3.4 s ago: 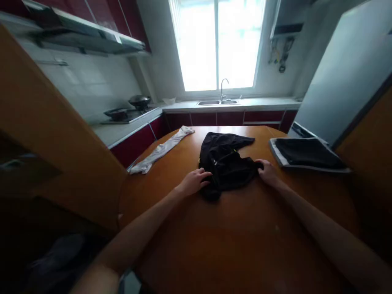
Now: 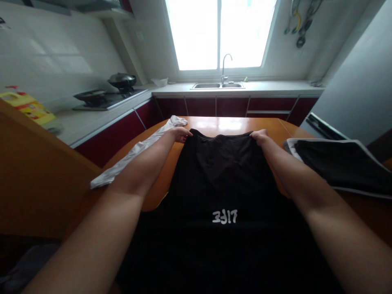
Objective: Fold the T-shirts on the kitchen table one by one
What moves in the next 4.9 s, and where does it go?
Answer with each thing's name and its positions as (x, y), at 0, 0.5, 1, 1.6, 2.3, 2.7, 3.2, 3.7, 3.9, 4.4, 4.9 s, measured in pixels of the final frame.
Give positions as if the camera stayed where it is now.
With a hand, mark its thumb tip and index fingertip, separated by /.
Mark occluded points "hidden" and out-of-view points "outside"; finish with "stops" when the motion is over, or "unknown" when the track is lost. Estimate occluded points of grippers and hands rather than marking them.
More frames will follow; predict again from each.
black T-shirt with white LIFE lettering: hidden (226, 198) (227, 194) (225, 188) (229, 187) (230, 191) (229, 190) (228, 190) (228, 188) (227, 187) (230, 195)

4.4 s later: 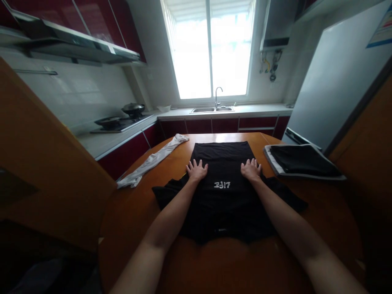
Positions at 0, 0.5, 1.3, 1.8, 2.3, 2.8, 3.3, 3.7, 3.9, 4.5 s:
left hand: (207, 164)/(201, 160) (212, 175)/(213, 168) (218, 220)/(222, 214) (220, 245)/(230, 238) (217, 237)/(223, 201) (214, 221)/(219, 198) (165, 185)/(156, 191) (168, 193)/(162, 190) (167, 192)/(163, 187) (197, 188)/(197, 181)
right hand: (243, 163)/(249, 160) (236, 163)/(235, 154) (229, 201)/(229, 203) (252, 250)/(250, 246) (251, 247)/(250, 245) (227, 196)/(220, 191) (216, 216)/(212, 200) (217, 216)/(213, 201) unknown

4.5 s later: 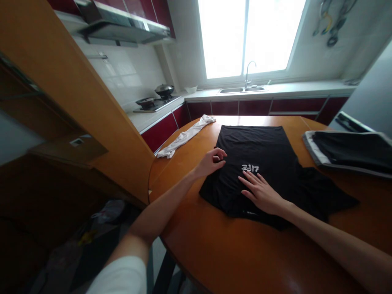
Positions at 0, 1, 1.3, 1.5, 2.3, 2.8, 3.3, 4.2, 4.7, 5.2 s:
left hand: (226, 163)/(226, 157) (221, 165)/(228, 164) (223, 164)/(231, 159) (228, 167)/(233, 160) (220, 157)/(223, 150) (233, 170)/(235, 159) (223, 161)/(225, 153) (227, 166)/(233, 163) (228, 164)/(233, 161) (231, 168)/(233, 159)
right hand: (242, 191)/(238, 178) (238, 198)/(233, 190) (239, 198)/(231, 184) (240, 198)/(231, 188) (239, 201)/(230, 191) (238, 201)/(229, 190) (239, 202)/(230, 192) (239, 200)/(232, 192) (241, 196)/(234, 186) (242, 195)/(236, 191)

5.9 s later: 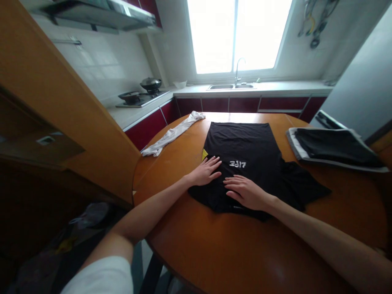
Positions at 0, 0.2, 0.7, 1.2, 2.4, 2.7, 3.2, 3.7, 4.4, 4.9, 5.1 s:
left hand: (221, 174)/(223, 163) (216, 165)/(220, 158) (214, 175)/(218, 163) (228, 167)/(231, 159) (229, 166)/(230, 157) (229, 166)/(230, 157) (229, 167)/(231, 158) (230, 166)/(232, 157) (254, 190)/(256, 191) (251, 181)/(251, 183) (249, 182)/(247, 185)
right hand: (227, 194)/(223, 190) (227, 194)/(223, 191) (226, 193)/(224, 191) (227, 192)/(225, 190) (300, 176)/(307, 173) (302, 178)/(307, 173) (278, 157)/(279, 153) (282, 150)/(279, 149) (282, 153)/(275, 152) (283, 156)/(272, 153) (277, 155)/(272, 154)

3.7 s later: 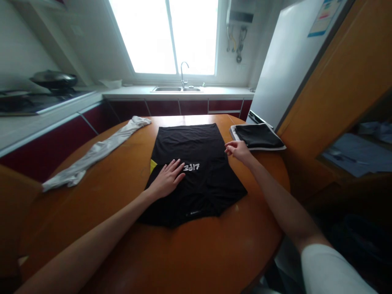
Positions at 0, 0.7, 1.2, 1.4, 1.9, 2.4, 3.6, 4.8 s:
left hand: (184, 174)/(185, 164) (208, 192)/(210, 192) (204, 184)/(205, 185) (203, 185)/(202, 188) (235, 192)/(240, 181) (231, 180)/(236, 174) (174, 176)/(172, 166) (165, 168)/(164, 159)
right hand: (226, 148)/(224, 147) (228, 151)/(222, 150) (229, 153)/(221, 151) (225, 153)/(221, 152) (216, 160)/(214, 151) (227, 146)/(225, 140) (204, 168)/(208, 157) (212, 157)/(212, 148)

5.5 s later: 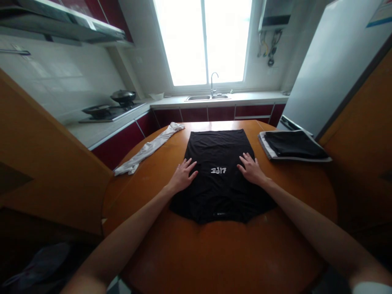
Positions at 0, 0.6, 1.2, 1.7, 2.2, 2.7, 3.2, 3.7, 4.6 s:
black T-shirt with white LIFE lettering: (219, 171) (219, 171) (220, 173) (220, 172) (221, 175) (220, 183) (221, 182) (219, 162) (219, 160)
left hand: (197, 171)/(196, 162) (183, 216)/(189, 210) (180, 212)/(183, 214) (177, 215)/(180, 217) (177, 218)/(180, 221) (169, 234)/(180, 228) (171, 210)/(175, 212) (188, 161)/(186, 163) (189, 155)/(188, 155)
right hand: (238, 165)/(239, 157) (249, 188)/(245, 189) (266, 211)/(262, 212) (270, 214)/(266, 217) (273, 218)/(269, 222) (280, 230)/(269, 223) (278, 207)/(271, 206) (251, 157)/(250, 159) (247, 149)/(246, 151)

